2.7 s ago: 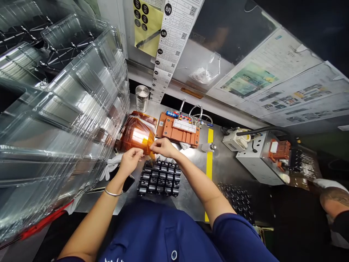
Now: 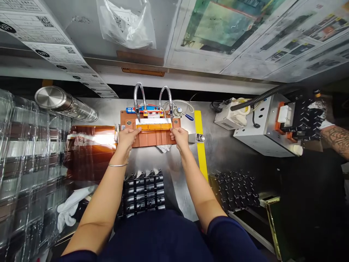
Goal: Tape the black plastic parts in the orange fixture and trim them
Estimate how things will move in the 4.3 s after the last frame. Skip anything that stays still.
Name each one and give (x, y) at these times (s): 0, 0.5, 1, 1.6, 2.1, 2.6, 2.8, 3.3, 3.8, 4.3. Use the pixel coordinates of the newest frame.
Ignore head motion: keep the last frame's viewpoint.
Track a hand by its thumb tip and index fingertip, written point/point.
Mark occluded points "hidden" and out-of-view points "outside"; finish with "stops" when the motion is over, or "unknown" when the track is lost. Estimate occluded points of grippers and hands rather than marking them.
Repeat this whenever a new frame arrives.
long black plastic part: (159, 190) (159, 190) (159, 190) (159, 190) (163, 146) (153, 136) (155, 128) (154, 127) (153, 143) (151, 190)
left hand: (142, 127)/(134, 133) (142, 127)/(131, 131) (142, 128)/(132, 132) (133, 133)/(132, 135) (144, 155)/(144, 148) (147, 148)/(148, 142) (147, 139)/(148, 134) (148, 137)/(148, 132) (146, 149)/(135, 140) (127, 243)/(139, 242)
right hand: (170, 128)/(172, 131) (169, 127)/(172, 131) (170, 128)/(172, 131) (161, 174)/(165, 163) (159, 156)/(156, 147) (152, 147)/(148, 143) (172, 133)/(169, 128) (191, 113)/(190, 110) (168, 152)/(171, 138) (142, 249)/(133, 239)

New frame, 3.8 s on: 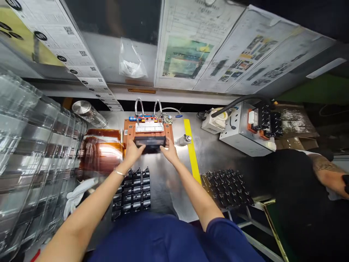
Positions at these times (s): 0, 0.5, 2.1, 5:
long black plastic part: (149, 142) (145, 170) hidden hidden
left hand: (143, 144)/(136, 137) (126, 199)/(135, 195) unknown
right hand: (160, 146)/(164, 136) (136, 209)/(130, 202) unknown

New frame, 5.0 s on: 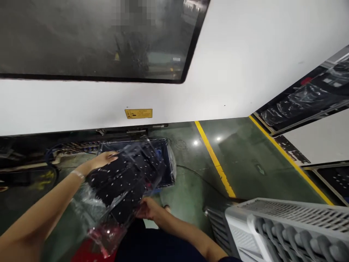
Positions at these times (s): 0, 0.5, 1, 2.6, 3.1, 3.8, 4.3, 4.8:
clear tray of black parts: (123, 186) (126, 168) (132, 161) (139, 159) hidden hidden hidden hidden
left hand: (121, 159)/(122, 157) (140, 143)/(139, 146) (117, 171)/(112, 167) unknown

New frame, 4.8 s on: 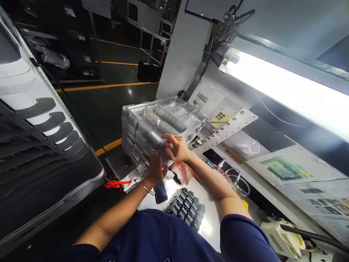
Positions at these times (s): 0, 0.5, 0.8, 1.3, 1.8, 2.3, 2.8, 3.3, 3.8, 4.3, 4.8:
amber tape strip: hidden hidden hidden hidden hidden hidden hidden hidden (197, 173) (205, 182) (237, 198)
clear plastic tray: (162, 120) (164, 123) (163, 119) (164, 24) (146, 82) (153, 115) (167, 118) (218, 132) stops
clear backing film: hidden hidden hidden hidden hidden hidden hidden hidden (195, 171) (203, 177) (181, 166)
left hand: (167, 165)/(161, 159) (167, 167)/(162, 159) (166, 165)/(162, 157) (166, 167)/(161, 158) (165, 167)/(161, 157) (138, 155)/(133, 140) (165, 153)/(168, 140) (182, 179)/(180, 179) (193, 174)/(192, 173) (205, 179)/(203, 179) (179, 165)/(179, 165)
right hand: (166, 147)/(160, 138) (159, 149)/(161, 138) (166, 136)/(170, 138) (178, 36)/(179, 53) (162, 59)/(163, 71) (155, 149)/(160, 150) (189, 166)/(191, 160) (183, 179)/(181, 179) (192, 175)/(191, 172) (205, 178)/(202, 177) (245, 203)/(244, 206)

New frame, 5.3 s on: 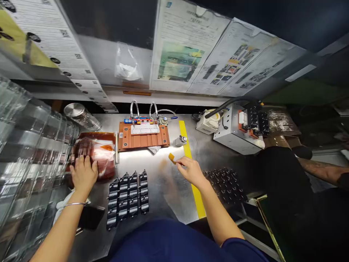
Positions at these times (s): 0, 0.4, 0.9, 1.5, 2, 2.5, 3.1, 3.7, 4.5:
amber tape strip: (172, 157) (170, 154) (159, 152) (148, 137) (146, 131) (146, 131) (146, 131) (144, 130) hidden
long black plastic part: (144, 192) (144, 192) (144, 192) (144, 192) (144, 192) (144, 192) (144, 192) (145, 162) (146, 132)
left hand: (96, 162)/(90, 154) (174, 121)/(176, 121) (175, 127)/(178, 129) (136, 136)/(133, 138) (133, 130)/(131, 133) (133, 130)/(130, 133) (133, 132)/(131, 132) (127, 142)/(128, 143) (142, 138)/(144, 136)
right hand: (179, 164)/(175, 164) (173, 163)/(172, 165) (168, 158)/(165, 161) (161, 136)/(161, 137) (159, 132)/(160, 134) stops

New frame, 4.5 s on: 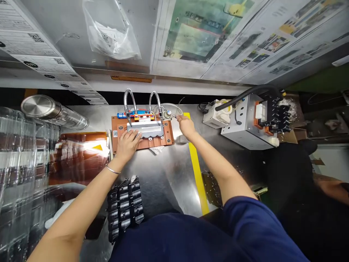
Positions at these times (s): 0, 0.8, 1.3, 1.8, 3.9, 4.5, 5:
long black plastic part: (145, 131) (150, 181) outside hidden hidden hidden hidden
left hand: (141, 139)/(142, 135) (135, 200)/(139, 201) unknown
right hand: (179, 120)/(175, 116) (160, 186)/(154, 180) (98, 208)/(92, 197) (77, 194)/(77, 185) outside outside outside

